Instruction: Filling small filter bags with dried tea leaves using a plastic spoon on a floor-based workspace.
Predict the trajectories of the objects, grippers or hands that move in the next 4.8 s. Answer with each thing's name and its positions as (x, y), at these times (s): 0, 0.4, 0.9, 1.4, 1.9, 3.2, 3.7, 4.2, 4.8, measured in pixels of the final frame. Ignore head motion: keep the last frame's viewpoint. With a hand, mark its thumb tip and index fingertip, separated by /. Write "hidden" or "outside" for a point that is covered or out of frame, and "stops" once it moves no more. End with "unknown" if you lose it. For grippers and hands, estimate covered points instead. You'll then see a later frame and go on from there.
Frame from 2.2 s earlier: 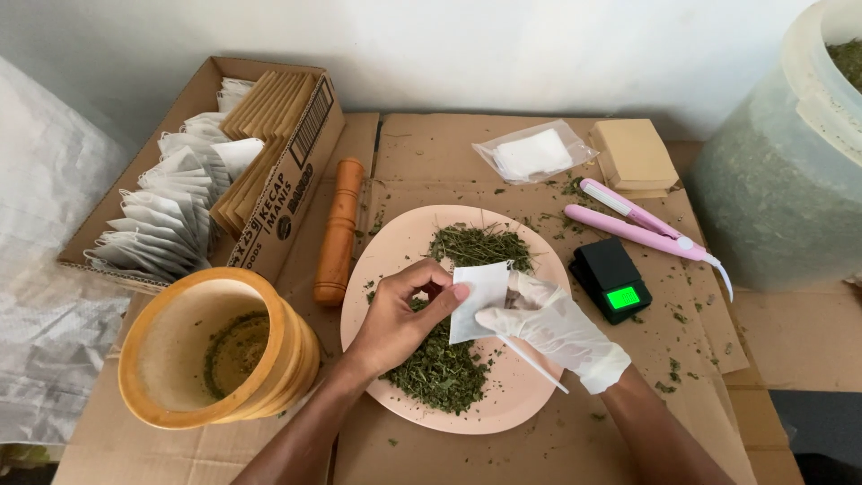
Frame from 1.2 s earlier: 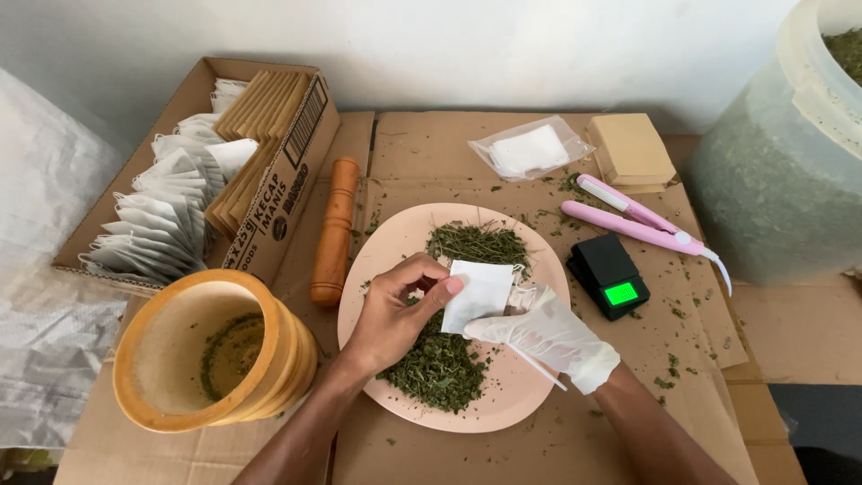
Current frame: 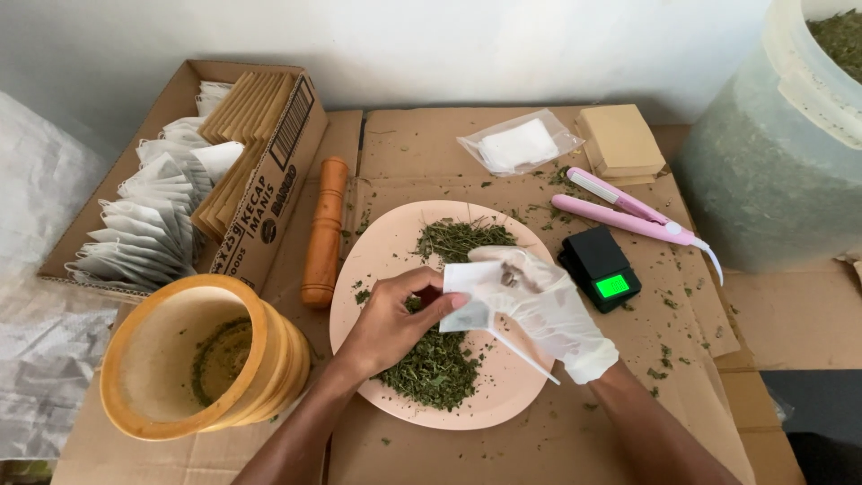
filled white filter bag: (470, 294) (605, 219) (603, 222) (592, 234) (596, 236) (306, 184) (150, 145) (182, 158) hidden
left hand: (455, 303)/(459, 299) (460, 299)/(466, 295) (456, 296)/(463, 293) (451, 291)/(462, 293) (452, 293)/(464, 299) (275, 209)/(280, 199) (136, 151)/(127, 148) (194, 178)/(167, 151) (177, 196)/(144, 140)
right hand: (467, 296)/(478, 261) (610, 207)/(628, 189) (622, 214)/(631, 196) (617, 222)/(640, 206) (616, 214)/(641, 215) (332, 190)/(332, 131) (167, 132)/(167, 127) (184, 138)/(194, 145) (186, 132)/(198, 126)

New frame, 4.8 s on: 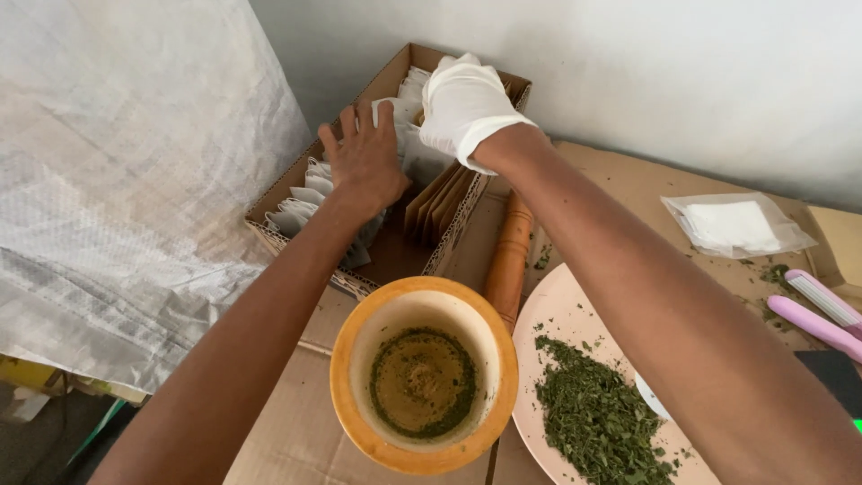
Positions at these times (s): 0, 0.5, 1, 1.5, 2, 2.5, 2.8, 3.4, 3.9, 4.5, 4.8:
clear plastic packet of empty filter bags: (734, 225) (734, 225) (734, 225) (734, 225) (734, 225) (734, 225) (734, 225) (745, 228) (743, 226) (712, 220) (709, 222)
left hand: (385, 177)/(383, 118) (399, 174)/(383, 121) (392, 174)/(383, 109) (394, 171)/(380, 111) (418, 184)/(379, 121) (420, 176)/(391, 104) (528, 208)/(516, 167) (661, 227)/(681, 207) (687, 234)/(696, 230) (717, 241)/(733, 236) (735, 243)/(739, 239)
right hand: (444, 126)/(450, 123) (437, 117)/(444, 115) (432, 113)/(440, 110) (429, 112)/(437, 109) (443, 125)/(453, 123) (449, 146)/(452, 118) (587, 226)/(600, 215) (736, 273)/(751, 258) (709, 273)/(719, 257) (691, 271)/(715, 241) (696, 272)/(722, 245)

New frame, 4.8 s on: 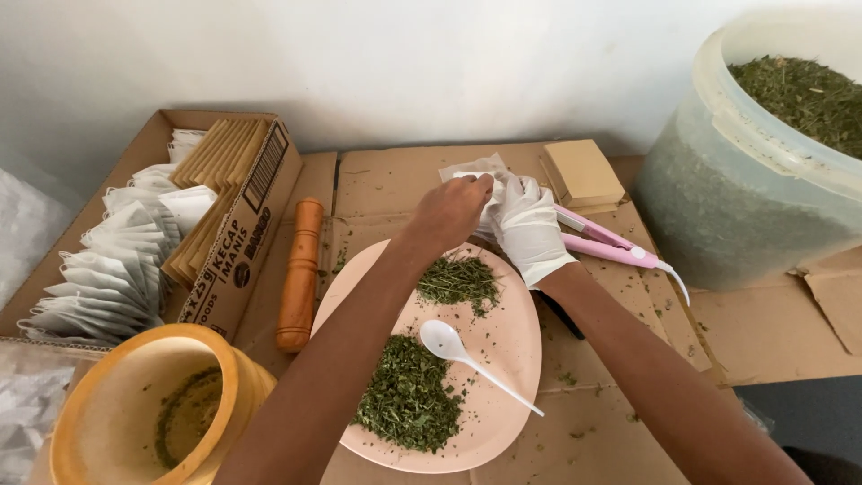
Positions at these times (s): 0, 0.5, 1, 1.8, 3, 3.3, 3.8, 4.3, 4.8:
clear plastic packet of empty filter bags: (474, 182) (468, 181) (465, 179) (459, 206) stops
white drawstring filter bag: hidden hidden (504, 208) (442, 292) (438, 349) (432, 352) (429, 347) (436, 351) (453, 364)
left hand: (481, 196)/(486, 191) (477, 208)/(491, 189) (480, 222)/(486, 192) (421, 296)/(408, 279) (424, 331)/(422, 308) (427, 332)/(435, 327) (439, 336)/(451, 315) (440, 334)/(460, 327) (460, 347)/(474, 337)
right hand: (493, 225)/(501, 196) (490, 223)/(498, 207) (512, 206)/(518, 202) (464, 306)/(474, 278) (440, 354)/(440, 339) (450, 354)/(432, 329) (452, 347)/(452, 326) (457, 357)/(450, 325) (456, 367)/(449, 334)

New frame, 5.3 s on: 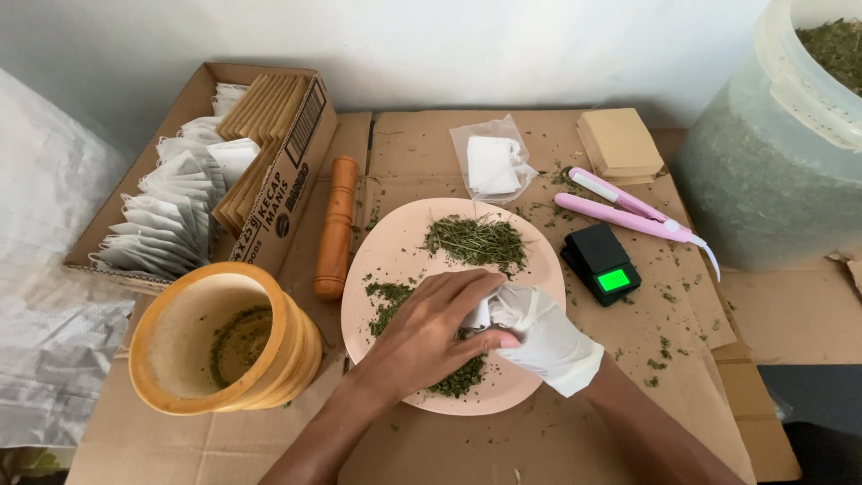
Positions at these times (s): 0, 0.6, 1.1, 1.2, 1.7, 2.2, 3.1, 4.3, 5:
white plastic spoon: hidden (500, 328) (498, 316) (499, 309) (509, 282) (511, 255) (518, 258) (466, 270) (476, 274)
white drawstring filter bag: (477, 314) (437, 291) (403, 297) (402, 301) (403, 297) (401, 289) (426, 303) (424, 285) (402, 291)
left hand: (505, 339)/(503, 277) (460, 300)/(452, 257) (433, 309)/(411, 250) (432, 307)/(412, 251) (431, 310)/(407, 250) (433, 308)/(409, 254) (457, 330)/(429, 266) (452, 309)/(420, 255) (435, 310)/(399, 250)
right hand: (468, 321)/(461, 290) (488, 334)/(508, 315) (491, 338)/(506, 318) (495, 324)/(502, 304) (512, 288)/(493, 274) (502, 262)/(504, 252) (518, 257)/(520, 260) (465, 272)/(464, 259) (482, 252)/(475, 266)

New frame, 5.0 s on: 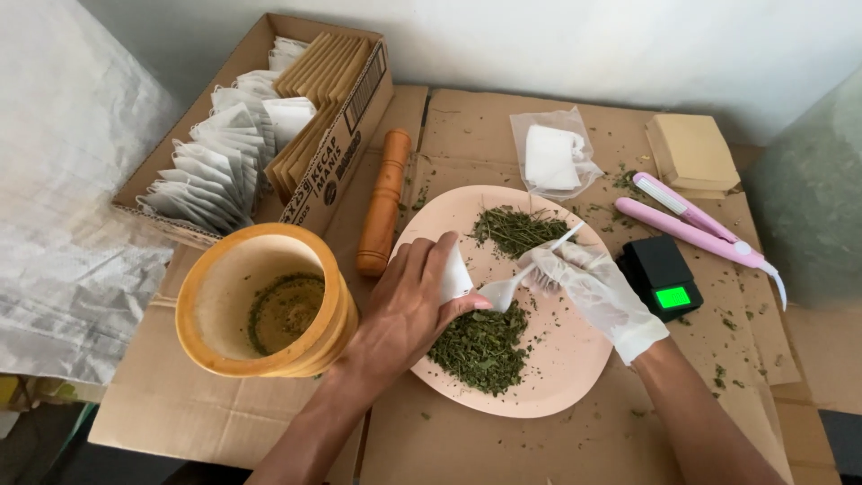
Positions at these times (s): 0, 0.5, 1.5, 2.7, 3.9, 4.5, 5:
white plastic spoon: (529, 268) (564, 254) (558, 260) (535, 278) (549, 269) (574, 249) (544, 283)
white drawstring filter bag: (454, 276) (464, 285) (485, 299) (485, 298) (470, 284) stops
left hand: (488, 300)/(455, 233) (497, 310)/(467, 245) (515, 328)/(490, 266) (515, 321)/(491, 264) (497, 306)/(480, 247) (499, 314)/(476, 256) (490, 310)/(472, 254)
right hand: (538, 246)/(527, 260) (584, 236)/(572, 239) (575, 247)/(555, 247) (535, 279)/(528, 270) (553, 244)/(545, 265) (597, 228)/(579, 238) (528, 292)/(528, 280)

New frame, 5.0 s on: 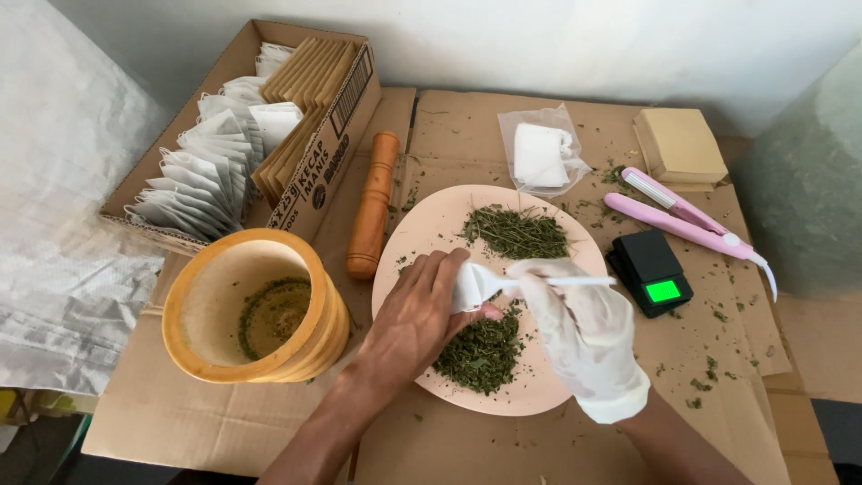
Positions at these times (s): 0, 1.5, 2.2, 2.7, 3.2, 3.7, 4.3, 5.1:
white plastic spoon: (533, 282) (568, 252) (535, 278) (568, 256) (531, 269) (547, 270) (564, 250) (568, 250)
left hand: (483, 310)/(465, 254) (485, 318)/(470, 258) (499, 326)/(471, 262) (472, 305)/(457, 254) (475, 304)/(458, 251) (471, 313)/(465, 251) (484, 317)/(468, 261) (479, 305)/(462, 253)
right hand: (518, 290)/(518, 279) (589, 224)/(571, 239) (533, 290)/(522, 276) (585, 245)/(562, 246) (550, 253)/(535, 257) (560, 247)/(551, 264) (586, 231)/(563, 236) (576, 234)/(561, 244)

